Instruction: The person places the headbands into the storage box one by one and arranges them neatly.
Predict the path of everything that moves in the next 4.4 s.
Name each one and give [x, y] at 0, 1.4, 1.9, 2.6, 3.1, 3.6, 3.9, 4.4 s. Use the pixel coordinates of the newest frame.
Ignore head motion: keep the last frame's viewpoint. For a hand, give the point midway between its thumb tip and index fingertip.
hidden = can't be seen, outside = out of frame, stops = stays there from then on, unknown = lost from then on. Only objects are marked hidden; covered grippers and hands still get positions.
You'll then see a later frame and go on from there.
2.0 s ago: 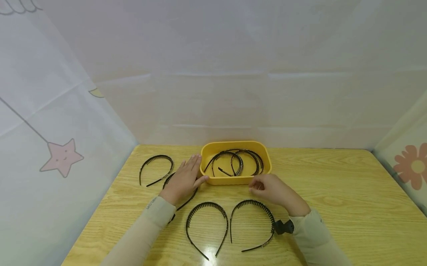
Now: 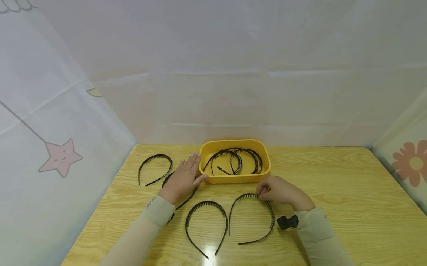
black toothed headband: [252, 217] [250, 179] [244, 162] [241, 154] [242, 157] [241, 159] [241, 161] hidden
right hand: [253, 196] [263, 168] [260, 159] [254, 153] [256, 155] [257, 155] [260, 155] [249, 163]

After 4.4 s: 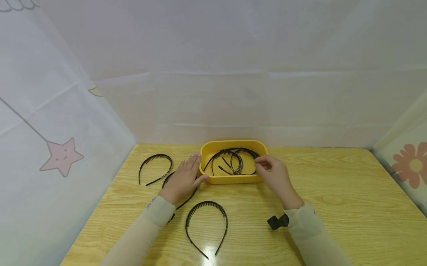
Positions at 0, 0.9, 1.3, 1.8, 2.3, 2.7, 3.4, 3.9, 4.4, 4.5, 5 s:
black toothed headband: [206, 227] [206, 227] [206, 227] [206, 227] [207, 227] [209, 225] [216, 218] [222, 207] [228, 193] [229, 190] hidden
right hand: [249, 163] [229, 189] [221, 201] [218, 212] [218, 213] [219, 210] [223, 202] [230, 191] [238, 179] [239, 177] unknown

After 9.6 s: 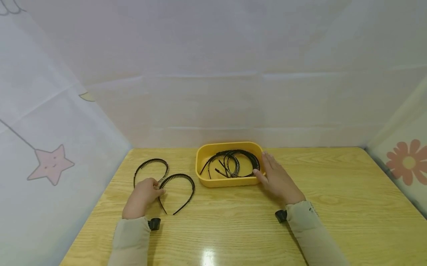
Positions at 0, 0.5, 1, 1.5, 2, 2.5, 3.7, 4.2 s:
black toothed headband: [176, 193] [179, 193] [179, 198] [180, 192] [174, 178] [174, 162] [201, 153] hidden
left hand: [156, 187] [158, 192] [160, 189] [159, 182] [153, 171] [151, 162] [181, 161] unknown

